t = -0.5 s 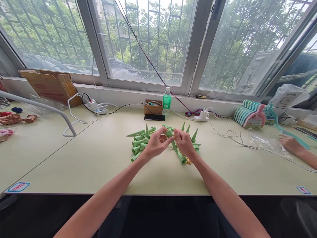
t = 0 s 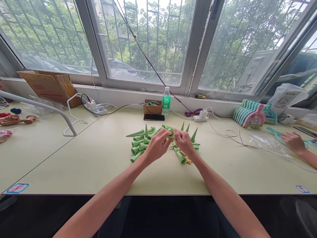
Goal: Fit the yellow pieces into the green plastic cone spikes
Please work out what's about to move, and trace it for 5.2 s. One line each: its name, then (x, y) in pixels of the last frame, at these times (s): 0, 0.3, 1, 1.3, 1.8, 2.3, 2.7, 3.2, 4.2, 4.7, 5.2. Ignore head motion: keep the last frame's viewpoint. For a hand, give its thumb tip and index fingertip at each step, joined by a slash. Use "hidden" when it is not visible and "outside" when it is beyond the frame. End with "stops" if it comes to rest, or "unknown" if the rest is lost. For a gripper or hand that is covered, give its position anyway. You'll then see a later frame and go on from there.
green plastic cone spike: (170, 134) (171, 135) (170, 136) (171, 141) (169, 141) (170, 140) (170, 140) (170, 142) (164, 138) stops
left hand: (171, 140)/(172, 138) (172, 139)/(173, 137) (174, 139)/(169, 135) (173, 137)/(168, 135) (170, 133)/(167, 138) (173, 136)/(170, 135) (173, 136)/(170, 135) (172, 134)/(167, 136) (168, 135)/(168, 134) stops
right hand: (174, 129)/(178, 140) (174, 129)/(178, 140) (173, 130)/(177, 140) (172, 130)/(177, 141) (171, 132)/(176, 141) (173, 130)/(176, 140) (173, 130)/(175, 140) (172, 131)/(177, 141) (169, 133)/(176, 142) stops

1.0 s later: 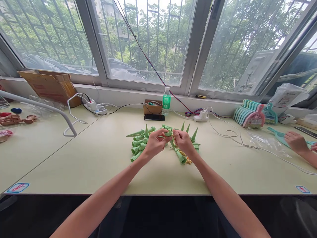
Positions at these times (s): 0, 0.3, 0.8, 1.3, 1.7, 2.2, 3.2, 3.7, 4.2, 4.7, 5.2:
green plastic cone spike: (170, 136) (171, 141) (169, 141) (170, 140) (170, 140) (170, 141) (164, 138) (163, 138) stops
left hand: (174, 139)/(169, 135) (173, 137)/(168, 135) (171, 133)/(167, 138) (173, 136)/(170, 135) (173, 136)/(170, 135) (172, 134)/(167, 135) (168, 135)/(169, 134) (169, 134)/(168, 134) (168, 137)/(169, 134) (167, 137)/(170, 135) (168, 136)/(165, 140)
right hand: (173, 130)/(177, 140) (172, 130)/(177, 140) (171, 132)/(177, 141) (173, 130)/(176, 140) (173, 130)/(175, 140) (172, 131)/(177, 141) (170, 133)/(176, 142) (169, 135)/(175, 144) (169, 135)/(176, 145) (167, 139)/(174, 147) (165, 141)/(172, 149)

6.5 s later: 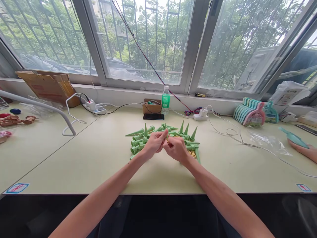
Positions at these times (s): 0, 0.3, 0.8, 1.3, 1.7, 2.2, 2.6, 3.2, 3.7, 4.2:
green plastic cone spike: (166, 134) (166, 133) (166, 132) (166, 131) (165, 130) (165, 136) (167, 141) (170, 140) (165, 139) (165, 138)
left hand: (170, 129)/(168, 140) (170, 129)/(166, 142) (168, 127)/(160, 144) (166, 127)/(161, 144) (169, 130)/(166, 139) (170, 135)/(160, 143) (171, 142)/(163, 148) (173, 141)/(167, 147) (170, 141)/(162, 147) (170, 138)/(163, 143)
right hand: (167, 141)/(173, 148) (167, 141)/(173, 149) (168, 141)/(173, 148) (168, 140)/(174, 146) (166, 140)/(175, 146) (181, 127)/(181, 137) (175, 133)/(178, 138) (171, 131)/(175, 136) (171, 141)/(175, 143) (172, 140)/(175, 144)

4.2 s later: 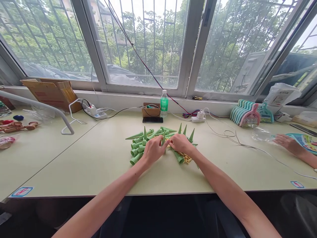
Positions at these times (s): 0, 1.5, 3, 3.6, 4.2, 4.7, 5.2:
green plastic cone spike: (163, 140) (163, 140) (164, 142) (156, 133) stops
left hand: (168, 140)/(162, 145) (168, 140)/(167, 137) (169, 141)/(164, 147) (163, 133)/(162, 137) stops
right hand: (170, 143)/(174, 145) (168, 134)/(168, 137) (172, 131)/(171, 134) (170, 132)/(169, 135) (168, 134)/(167, 136) (167, 135)/(165, 137) (166, 135)/(167, 140)

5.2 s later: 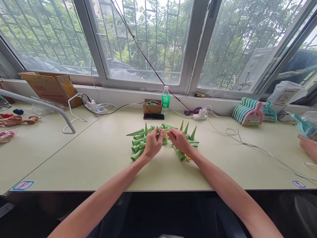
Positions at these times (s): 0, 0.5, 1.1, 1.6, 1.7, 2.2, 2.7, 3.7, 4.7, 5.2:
right hand: (167, 132)/(168, 137) (168, 132)/(170, 138) (168, 132)/(174, 140) (167, 134)/(166, 136) (167, 134)/(168, 138) (167, 134)/(168, 137) (168, 132)/(174, 140) (166, 134)/(167, 136) (167, 134)/(173, 141) (165, 135)/(172, 142)

